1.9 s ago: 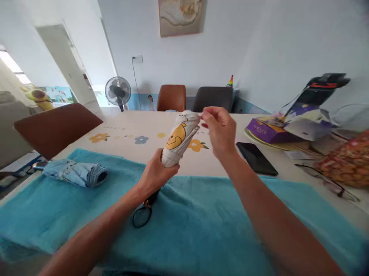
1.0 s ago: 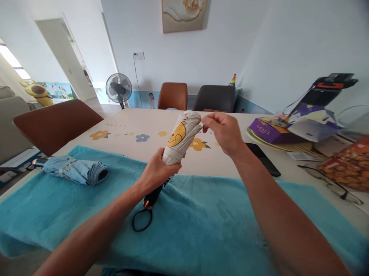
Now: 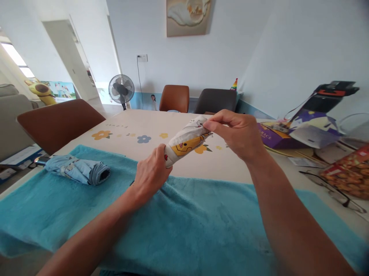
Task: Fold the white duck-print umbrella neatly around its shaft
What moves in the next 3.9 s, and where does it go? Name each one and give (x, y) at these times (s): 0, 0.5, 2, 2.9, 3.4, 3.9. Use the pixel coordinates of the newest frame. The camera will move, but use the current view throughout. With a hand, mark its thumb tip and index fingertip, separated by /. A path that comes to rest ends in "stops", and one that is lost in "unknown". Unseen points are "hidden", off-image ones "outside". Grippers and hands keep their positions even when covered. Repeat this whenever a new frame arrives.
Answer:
white duck-print umbrella: (182, 145) (182, 145) (162, 144) (181, 146) (179, 147) (180, 140)
left hand: (167, 163)/(164, 149) (166, 163)/(164, 149) (168, 149)/(171, 152) (179, 141)/(177, 142) (189, 142)/(186, 146) (189, 166)/(189, 167)
right hand: (205, 121)/(205, 126) (203, 130)/(204, 132) (175, 146)/(180, 149) (179, 175)/(179, 179) (178, 175)/(181, 170) (181, 170)/(185, 156)

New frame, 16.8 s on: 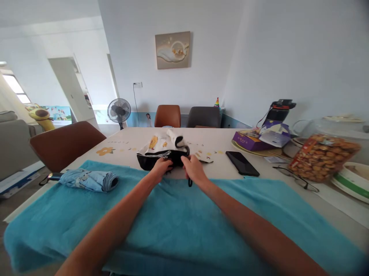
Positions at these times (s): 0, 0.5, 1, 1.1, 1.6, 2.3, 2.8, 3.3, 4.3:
white duck-print umbrella: (167, 148) (177, 147) (169, 157) (170, 156) (171, 157) (170, 157) (171, 158) (171, 157) (173, 155)
left hand: (173, 162)/(172, 158) (170, 158)/(171, 154) (174, 169)/(176, 166) (173, 169)/(174, 167) (153, 150)/(155, 147) (169, 162)/(175, 159) (163, 152)/(166, 151) (156, 145)/(160, 146) (173, 163)/(170, 161)
right hand: (183, 156)/(185, 161) (199, 147)/(199, 152) (183, 169)/(188, 174) (184, 164)/(191, 174) (174, 163)/(172, 158) (200, 156)/(199, 156) (188, 157)/(189, 159) (186, 158)/(184, 159) (185, 164)/(184, 159)

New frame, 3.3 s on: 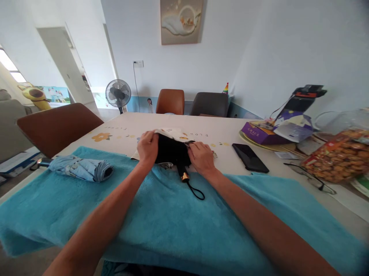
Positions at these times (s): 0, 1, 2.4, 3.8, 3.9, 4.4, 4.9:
white duck-print umbrella: (171, 147) (174, 145) (174, 147) (168, 149) (167, 149) (193, 131) (184, 131)
left hand: (155, 133)/(159, 135) (174, 154)/(171, 152) (170, 163)/(181, 155) (171, 163)/(177, 150) (170, 162)/(176, 149) (182, 152)/(184, 160) (181, 160)/(182, 158)
right hand: (189, 149)/(187, 150) (187, 156)/(186, 150) (188, 159)/(181, 154) (171, 163)/(173, 169) (170, 164)/(173, 169) (176, 159)/(181, 155) (172, 164)/(180, 156)

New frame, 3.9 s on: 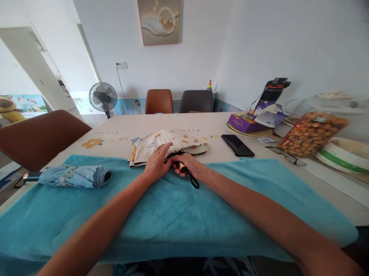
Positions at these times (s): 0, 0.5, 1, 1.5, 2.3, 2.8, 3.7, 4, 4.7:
white duck-print umbrella: (165, 146) (187, 126) (179, 127) (171, 132) (164, 133) (170, 132) (172, 135) stops
left hand: (169, 158)/(173, 145) (180, 147)/(182, 154) (179, 155)/(180, 152) (174, 156)/(175, 157) (170, 154)/(171, 156) (171, 149)/(170, 158) (161, 147)/(167, 155) stops
right hand: (169, 159)/(173, 164) (174, 154)/(178, 150) (171, 159)/(177, 152) unknown

